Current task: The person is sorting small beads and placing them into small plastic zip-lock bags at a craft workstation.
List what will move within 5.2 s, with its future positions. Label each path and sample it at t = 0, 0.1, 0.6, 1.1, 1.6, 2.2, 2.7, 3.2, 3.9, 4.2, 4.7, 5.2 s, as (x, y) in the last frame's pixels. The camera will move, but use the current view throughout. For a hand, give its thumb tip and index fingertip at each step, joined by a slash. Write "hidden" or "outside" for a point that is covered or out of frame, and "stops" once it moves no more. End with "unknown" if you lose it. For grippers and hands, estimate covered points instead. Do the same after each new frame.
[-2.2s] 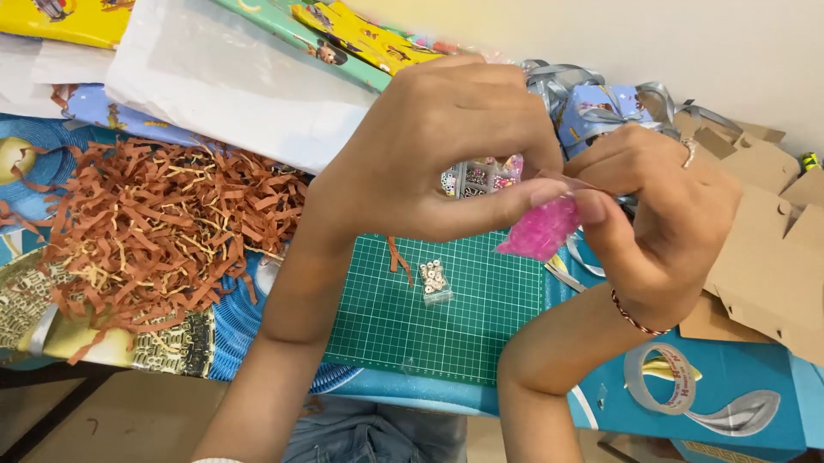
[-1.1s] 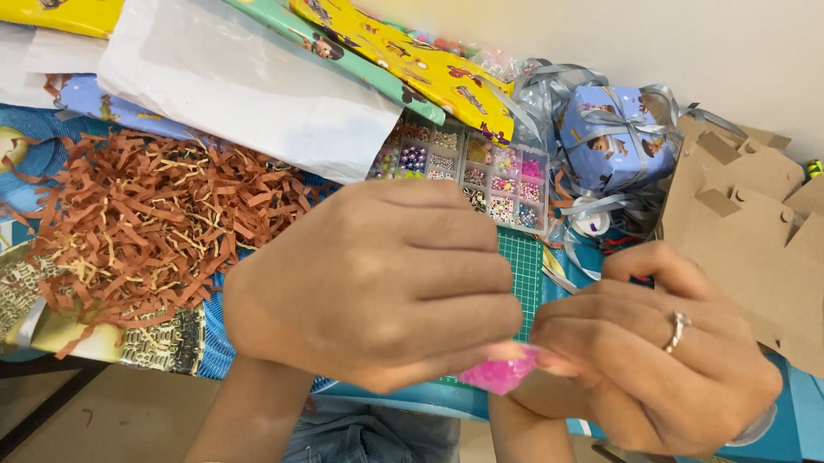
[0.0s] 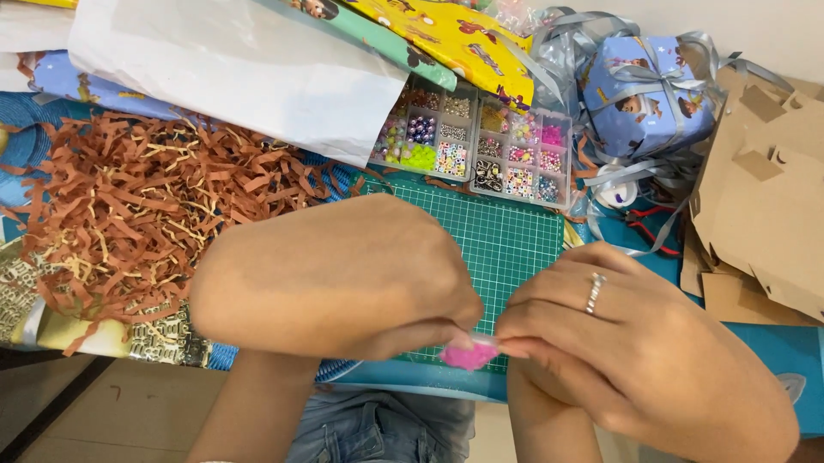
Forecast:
small zip bag of pink beads: (469, 352) (460, 310) (424, 272) stops
orange-brown paper strip: (585, 158) (585, 158) (585, 158) hidden hidden hidden hidden hidden hidden hidden (612, 145) (682, 108)
left hand: (461, 336)/(418, 323) (448, 305)/(416, 258) (507, 236)/(491, 239) (545, 280)/(526, 276) (562, 290)/(538, 286) (560, 285)/(536, 281) (562, 172)/(544, 176) (548, 187)/(533, 197) (536, 189)/(530, 200) (530, 193)/(525, 196) (541, 199)/(531, 204) (546, 198)/(530, 204)
right hand: (516, 348)/(497, 333) (494, 293)/(481, 291) (623, 221)/(592, 190) (654, 167)/(627, 180) (595, 150)/(578, 175) (581, 168)/(567, 158) (588, 167)/(575, 169) (575, 171)/(562, 166) (575, 149)/(565, 173) (578, 142)/(573, 146) (637, 119)/(615, 135) (724, 80)/(711, 72)

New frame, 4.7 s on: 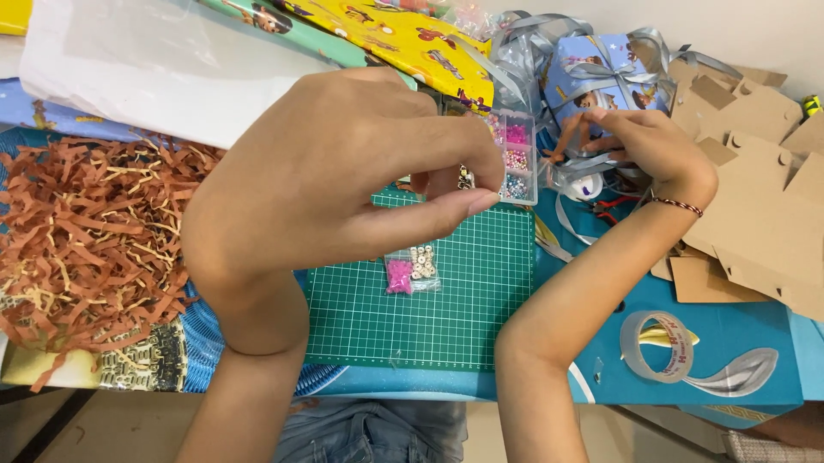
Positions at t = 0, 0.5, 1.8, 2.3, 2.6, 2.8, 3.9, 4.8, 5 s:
small clear zip bag: hidden hidden hidden (497, 61) (478, 74) (489, 80) (467, 107) hidden hidden
orange-brown paper strip: (566, 136) (624, 97) (524, 133) stops
left hand: (486, 189)/(477, 195) (491, 188)/(476, 195) (400, 88)/(384, 95) (474, 76)/(499, 48) unknown
right hand: (594, 111)/(576, 128) (671, 70)/(658, 62) (746, 24)/(711, 38) (553, 93)/(537, 72) (545, 93)/(525, 86) (570, 90)/(553, 53) (495, 105)/(494, 112) (518, 154)/(505, 180) (537, 195)/(502, 175)

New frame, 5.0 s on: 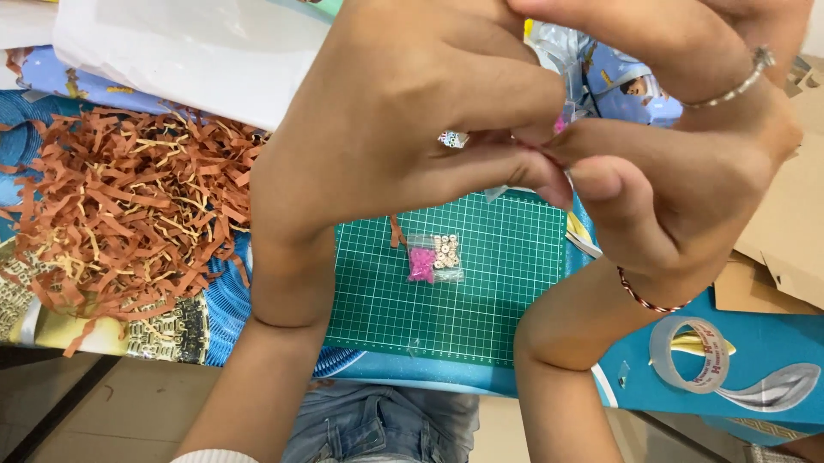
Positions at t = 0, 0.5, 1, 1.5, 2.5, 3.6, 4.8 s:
small clear zip bag: hidden (511, 137) (539, 189) (522, 145) (507, 130) stops
left hand: (596, 178)/(508, 152) (549, 176)/(533, 137) (565, 200)/(540, 176) (540, 186)/(536, 140) (529, 169)/(513, 127) (523, 170)/(505, 124) (524, 171)/(486, 138)
right hand: (606, 180)/(553, 158) (535, 171)/(499, 139) (586, 219)/(520, 185) (660, 146)/(600, 123) (522, 101)/(523, 109) (522, 77)/(538, 98) (523, 92)/(530, 110)

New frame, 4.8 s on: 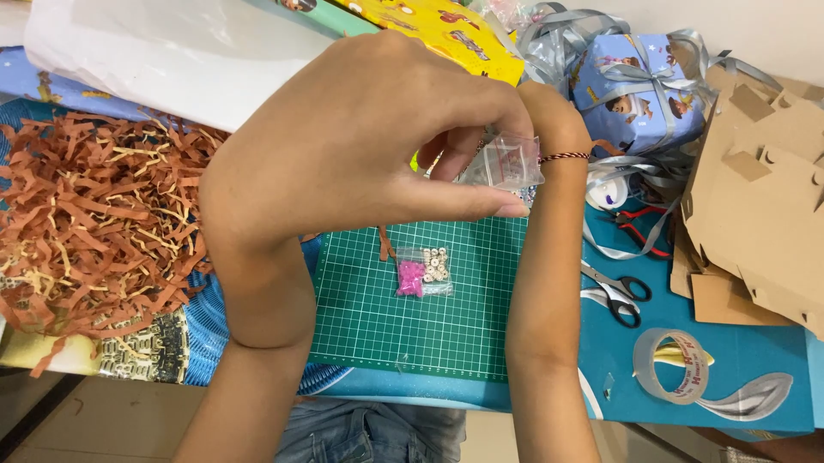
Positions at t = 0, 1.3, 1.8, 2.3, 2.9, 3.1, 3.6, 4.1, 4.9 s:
left hand: (519, 204)/(481, 170) (509, 214)/(486, 162) (506, 213)/(489, 159) (509, 213)/(471, 165) (503, 214)/(490, 161) (502, 211)/(489, 161) (504, 215)/(483, 164) (503, 214)/(490, 161) (498, 217)/(497, 160)
right hand: (511, 108)/(518, 126) (511, 100)/(511, 104) (521, 108)/(518, 113) (510, 100)/(522, 123) (512, 109)/(523, 113) (517, 110)/(521, 112) (510, 110)/(517, 111) (520, 114)/(522, 120) (503, 110)/(519, 107)

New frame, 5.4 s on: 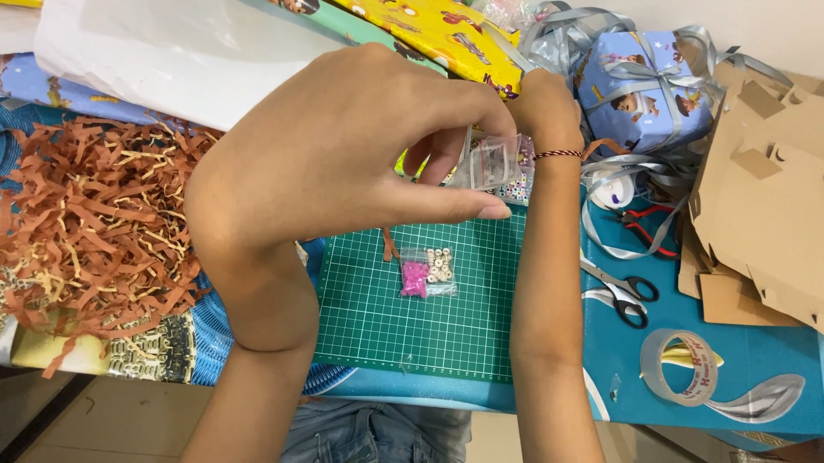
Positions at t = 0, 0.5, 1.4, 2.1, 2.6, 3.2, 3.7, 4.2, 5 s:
small clear zip bag: (488, 163) (487, 164) (482, 161) (481, 163) (455, 170) (464, 139) (478, 181) (479, 181) (488, 171)
bunch of silver metal jewelry pieces: hidden hidden hidden hidden (538, 92) (514, 132) (521, 156) (518, 173) (505, 174)
left hand: (498, 214)/(497, 160) (497, 214)/(494, 165) (494, 215)/(487, 159) (488, 215)/(487, 158) (470, 214)/(455, 178) (484, 194)/(476, 134) (490, 240)/(433, 188) (493, 236)/(489, 185) (491, 227)/(453, 179)
right hand: (500, 106)/(523, 103) (507, 105)/(523, 98) (505, 107)/(523, 107) (503, 106)/(526, 106) (534, 92)/(542, 97) (521, 129)/(509, 111) (527, 153)/(511, 140) (524, 175)/(508, 161) (510, 178)/(499, 145)

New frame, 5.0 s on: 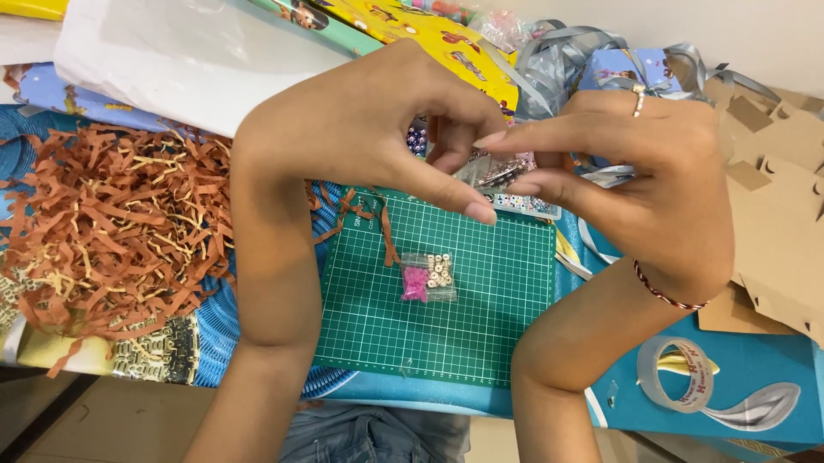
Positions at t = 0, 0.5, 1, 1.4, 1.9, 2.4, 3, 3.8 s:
small clear zip bag: (487, 171) (477, 163) (494, 154) (527, 137) (521, 105) (500, 151) (544, 223) (578, 231)
bunch of silver metal jewelry pieces: (502, 175) (506, 173) (510, 170) (513, 169) (496, 146) (488, 176) (543, 244) hidden
left hand: (489, 223)/(454, 179) (489, 211)/(505, 160) (499, 184)/(522, 132) (505, 141)/(516, 93) (518, 117)/(481, 129) (525, 128)/(515, 134) (573, 207)/(552, 214) (565, 228)/(531, 221)
right hand: (507, 179)/(497, 148) (539, 171)/(510, 155) (522, 144)/(530, 146) (569, 84)/(584, 104) (560, 79)/(573, 72) (532, 120)/(541, 137) (591, 226)/(592, 210) (607, 241)/(609, 230)

